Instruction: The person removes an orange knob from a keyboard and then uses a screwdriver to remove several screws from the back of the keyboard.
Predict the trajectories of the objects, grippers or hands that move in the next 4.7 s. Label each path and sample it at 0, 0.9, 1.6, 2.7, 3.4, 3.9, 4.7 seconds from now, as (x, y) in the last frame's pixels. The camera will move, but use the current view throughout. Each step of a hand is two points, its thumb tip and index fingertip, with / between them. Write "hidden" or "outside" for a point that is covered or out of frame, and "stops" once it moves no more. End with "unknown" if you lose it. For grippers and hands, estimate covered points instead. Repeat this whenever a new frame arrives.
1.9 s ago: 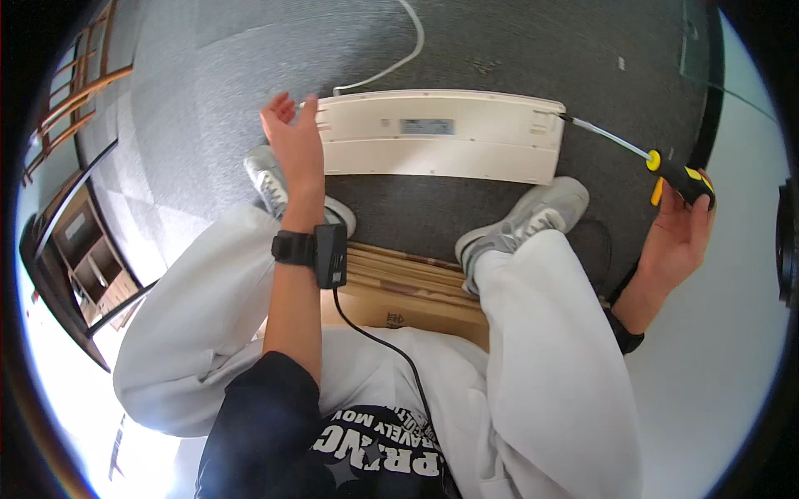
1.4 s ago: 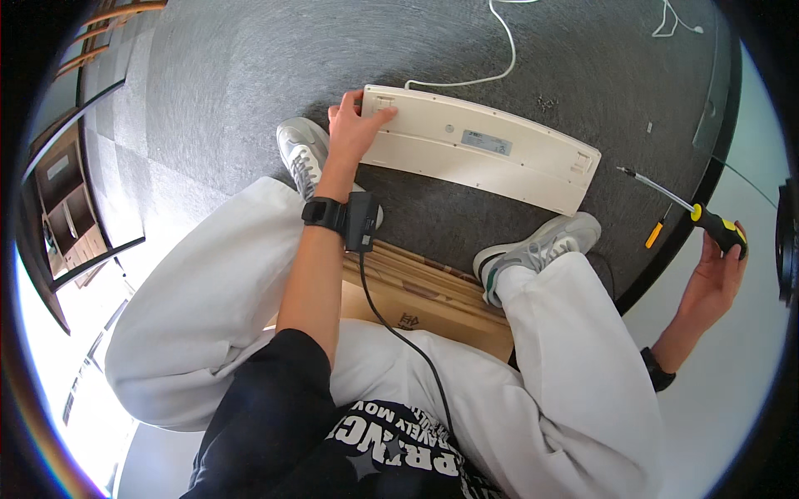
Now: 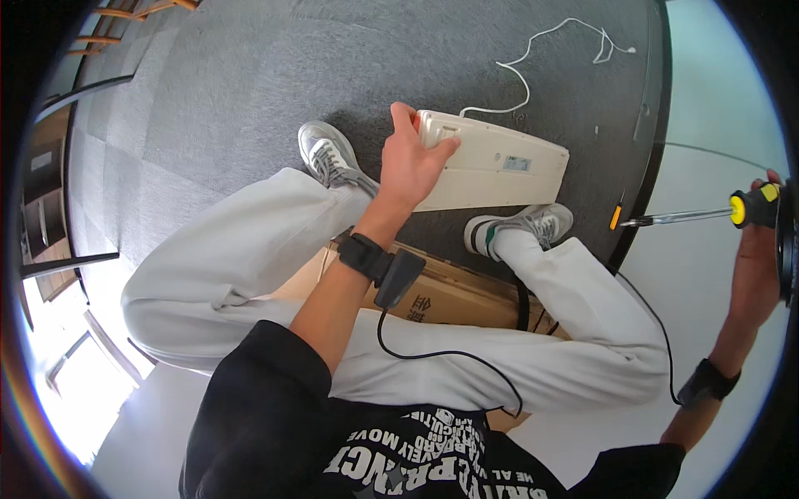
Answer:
cream wired keyboard: (497, 166) (509, 210) (510, 214) (509, 210) (513, 210) (516, 215) (518, 220)
black and yellow screwdriver: (737, 211) (578, 225) (582, 229) (583, 229) (586, 255) (584, 250) (594, 260)
small metal screw: (621, 225) (477, 196) (476, 192) (473, 188) (487, 196) (485, 195) hidden
left hand: (451, 141)/(415, 124) (493, 210)/(453, 192) (498, 214)/(460, 197) (505, 211)/(468, 193) (504, 213)/(470, 196) (509, 217)/(475, 197) (503, 241)/(477, 219)
right hand: (777, 222)/(773, 181) (638, 248)/(630, 227) (641, 263)/(642, 234) (645, 270)/(648, 236) (633, 306)/(650, 261) (644, 302)/(646, 271) (649, 314)/(666, 264)

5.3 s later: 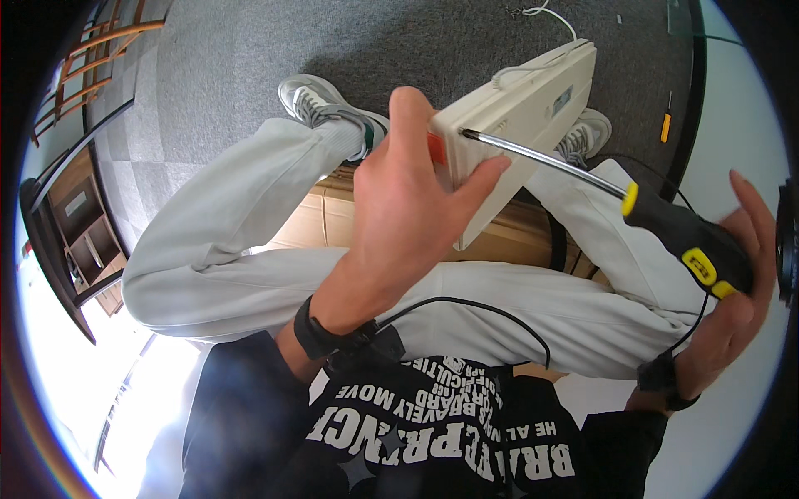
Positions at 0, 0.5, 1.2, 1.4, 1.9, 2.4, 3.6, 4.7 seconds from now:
black and yellow screwdriver: (630, 200) (613, 201) (620, 223) (614, 225) (621, 223) (614, 217) (635, 229) (626, 223)
left hand: (487, 164)/(433, 132) (489, 170)/(424, 141) (486, 173)/(444, 143) (482, 171)/(442, 141) (486, 167)/(444, 138) (485, 161)/(436, 137) (496, 171)/(446, 144) (492, 167)/(443, 144)
right hand: (715, 319)/(733, 175) (705, 318)/(743, 192) (683, 345)/(733, 257) (673, 325)/(723, 238) (666, 342)/(726, 252) (668, 339)/(728, 257) (670, 402)/(734, 285) (685, 345)/(735, 254)

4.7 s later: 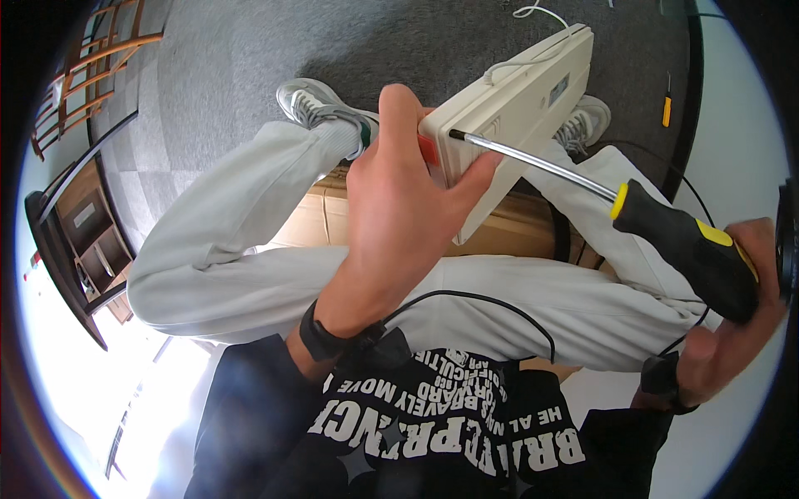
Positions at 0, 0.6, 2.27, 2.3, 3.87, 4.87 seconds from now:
cream wired keyboard: (519, 120) (510, 122) (505, 130) (506, 129) (471, 96) (477, 74)
black and yellow screwdriver: (621, 201) (591, 209) (562, 226) (564, 222) (600, 184) (620, 67)
left hand: (479, 154)/(427, 133) (475, 162)/(419, 137) (457, 164)/(408, 143) (457, 164)/(407, 143) (374, 123)/(360, 100) (402, 75)/(386, 63)
right hand: (691, 329)/(740, 227) (637, 349)/(703, 232) (636, 330)/(653, 245) (639, 332)/(655, 243) (649, 252)/(676, 210) unknown

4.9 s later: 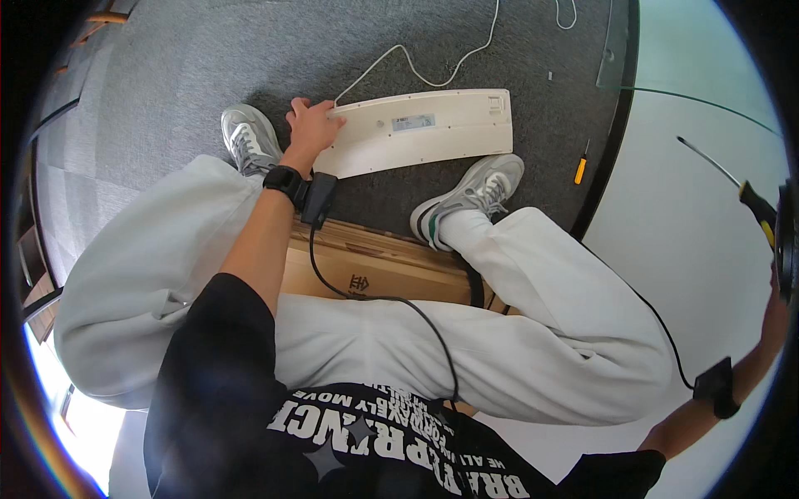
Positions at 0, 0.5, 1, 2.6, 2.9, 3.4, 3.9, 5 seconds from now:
cream wired keyboard: (415, 133) (414, 116) stops
black and yellow screwdriver: (550, 153) (556, 121) (532, 111) (497, 74) (495, 73) (508, 70) (544, 98) (547, 99)
left hand: (342, 122)/(329, 107) (367, 105)/(372, 71) (454, 132)/(477, 100) (454, 134)/(470, 98) unknown

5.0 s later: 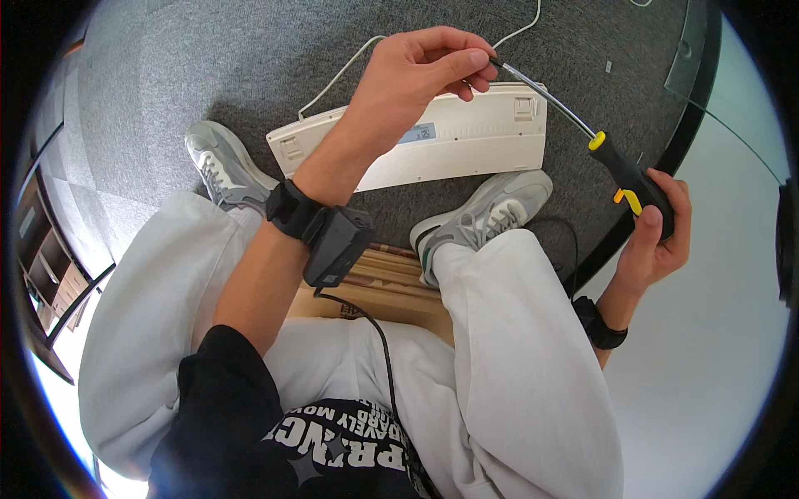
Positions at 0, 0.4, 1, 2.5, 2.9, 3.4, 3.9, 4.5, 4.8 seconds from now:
cream wired keyboard: (417, 143) (417, 143) (417, 143) (416, 137) (412, 151) (412, 201) (388, 258) (362, 247) (366, 240)
black and yellow screwdriver: (597, 141) (609, 146) (609, 153) (424, 131) (483, 150) (703, 307) (582, 323) (425, 321) (426, 298)
small metal screw: (488, 57) (494, 49) (497, 52) (337, 130) (372, 132) (583, 179) (451, 234) (336, 280) (338, 262)
left hand: (478, 56)/(492, 56) (479, 49)/(495, 40) (477, 56)/(496, 45) (326, 141)/(310, 115) (321, 164)/(299, 140) (339, 241)/(319, 199) (340, 322)/(327, 277) (316, 289)/(304, 268) (309, 272)/(306, 267)
right hand: (646, 201)/(651, 175) (661, 203)/(655, 175) (663, 209)/(653, 183) (483, 144)/(492, 123) (552, 172)/(560, 152) (711, 391)/(740, 332) unknown

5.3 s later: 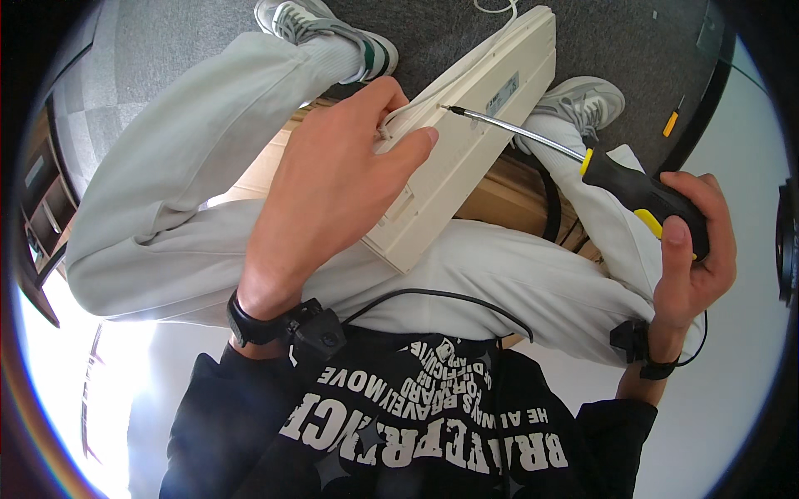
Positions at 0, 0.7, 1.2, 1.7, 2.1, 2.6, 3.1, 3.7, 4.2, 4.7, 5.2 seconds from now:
black and yellow screwdriver: (587, 162) (588, 165) (587, 173) (598, 152) (622, 147) (604, 138) (590, 134) (588, 134) (600, 140) (603, 156) (608, 158)
small metal screw: (443, 106) (441, 110) (436, 117) (448, 125) (463, 125) (452, 119) (450, 115) (451, 114) (452, 123) (451, 153) (447, 150)
left hand: (426, 133)/(394, 126) (427, 132)/(393, 123) (423, 134)/(392, 124) (422, 146)/(399, 119) (427, 158)/(408, 118) (423, 158)/(406, 116) (423, 155)/(404, 112) (423, 153)/(402, 112) (416, 145)/(411, 81) (412, 134)/(445, 121) (424, 145)/(426, 133)
right hand: (664, 216)/(671, 181) (667, 226)/(678, 179) (663, 237)/(680, 179) (689, 187)/(672, 153) (703, 170)/(684, 139) (687, 163)/(665, 131) (674, 153)/(648, 131) (668, 149)/(643, 132) (679, 152)/(654, 131) (685, 166)/(661, 138) (690, 169)/(666, 141)

